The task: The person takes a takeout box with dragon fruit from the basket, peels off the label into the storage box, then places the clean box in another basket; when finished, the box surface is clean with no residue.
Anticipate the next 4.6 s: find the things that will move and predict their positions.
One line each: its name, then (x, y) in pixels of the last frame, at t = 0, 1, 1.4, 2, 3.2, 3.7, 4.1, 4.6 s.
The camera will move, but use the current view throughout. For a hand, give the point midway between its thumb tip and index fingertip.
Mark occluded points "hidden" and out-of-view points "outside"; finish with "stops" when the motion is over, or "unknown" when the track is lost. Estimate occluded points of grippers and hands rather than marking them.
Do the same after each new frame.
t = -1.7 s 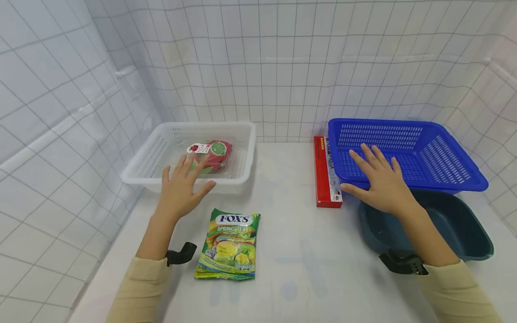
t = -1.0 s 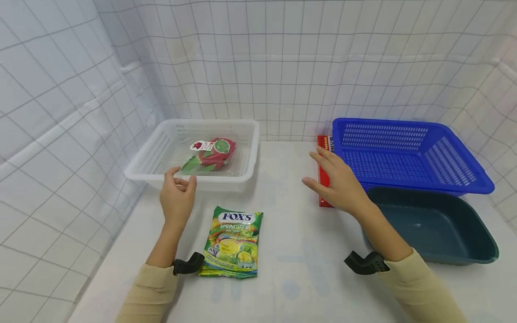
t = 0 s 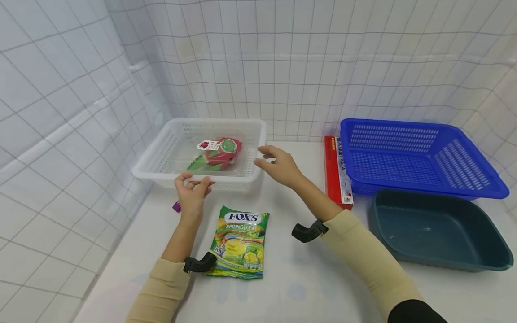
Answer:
clear plastic takeout box with dragon fruit: (214, 153) (213, 153) (213, 153) (205, 154) (201, 147) (206, 142) (217, 139) (244, 137)
white and red fruit label: (208, 144) (208, 146) (208, 145) (199, 145) (195, 133) (204, 129) (218, 123) (247, 124)
right hand: (248, 155) (225, 148) (229, 147) (220, 142) (222, 135) (233, 129) (249, 125) (278, 125)

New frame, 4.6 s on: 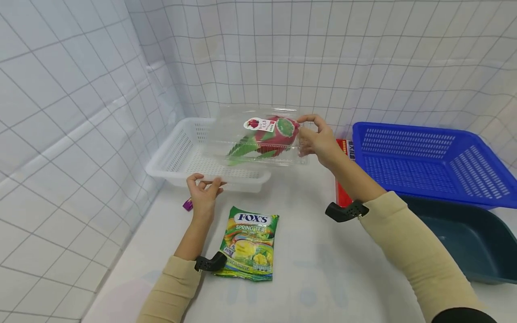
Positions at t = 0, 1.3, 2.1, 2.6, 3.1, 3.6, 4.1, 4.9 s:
clear plastic takeout box with dragon fruit: (257, 138) (314, 161) (331, 197) (335, 220) (332, 235) (330, 242) stops
white and red fruit label: (259, 125) (314, 148) (329, 183) (332, 208) (330, 223) (326, 231) stops
left hand: (203, 176) (203, 177) (202, 176) (202, 176) (202, 176) (202, 176) (203, 176) (261, 211)
right hand: (290, 127) (349, 151) (367, 185) (370, 210) (368, 227) (363, 235) (361, 234) (354, 227)

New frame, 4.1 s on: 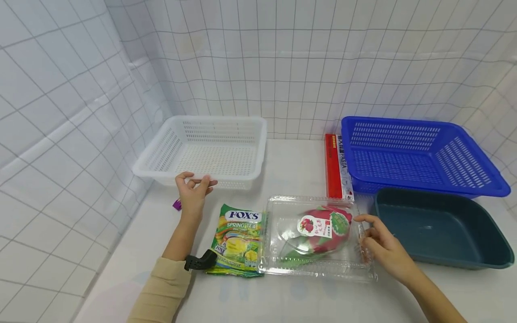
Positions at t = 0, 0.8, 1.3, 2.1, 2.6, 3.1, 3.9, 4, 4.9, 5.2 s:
left hand: (192, 174) (251, 208) (264, 220) (266, 226) stops
right hand: (350, 227) (344, 220) (319, 224) (321, 224) (321, 223) (323, 223) (320, 222) (321, 221) (324, 217) (326, 215)

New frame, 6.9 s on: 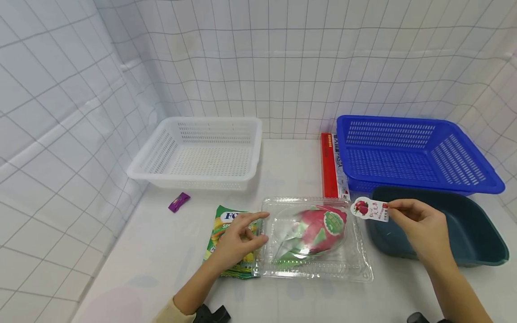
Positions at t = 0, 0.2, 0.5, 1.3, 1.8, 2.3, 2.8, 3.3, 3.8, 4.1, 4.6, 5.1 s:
clear plastic takeout box with dragon fruit: (310, 237) (310, 237) (310, 237) (310, 237) (310, 237) (310, 237) (310, 236) (311, 237) (308, 238) (310, 239) (311, 224) (320, 210)
white and red fruit label: (369, 209) (381, 209) (397, 212) (402, 227) (400, 224) (397, 227) stops
left hand: (260, 226) (260, 226) (260, 226) (260, 226) (261, 226) (261, 223) (261, 227) (261, 229) (257, 230) (256, 229) (252, 217) (260, 200)
right hand: (379, 207) (390, 206) (405, 209) (410, 215) (415, 213) (414, 213) (413, 214) (412, 214) (413, 214) (413, 213) (413, 212) (410, 208)

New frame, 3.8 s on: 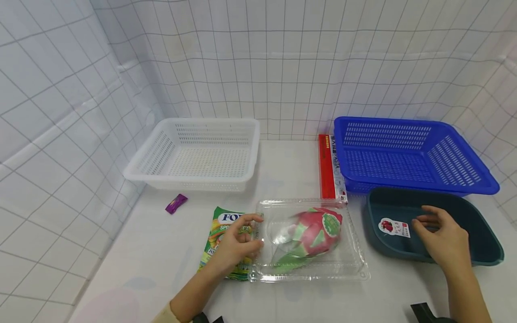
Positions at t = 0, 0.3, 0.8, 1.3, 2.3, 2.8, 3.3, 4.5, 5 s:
clear plastic takeout box with dragon fruit: (306, 240) (308, 240) (309, 226) (318, 211) (332, 173) (342, 158) (350, 150) (379, 138) (392, 138)
left hand: (255, 232) (254, 231) (250, 218) (258, 201) (271, 164) (280, 149) (289, 139) (323, 122) (340, 121)
right hand: (410, 214) (410, 214) (410, 212) (407, 209) (411, 187) (410, 182) stops

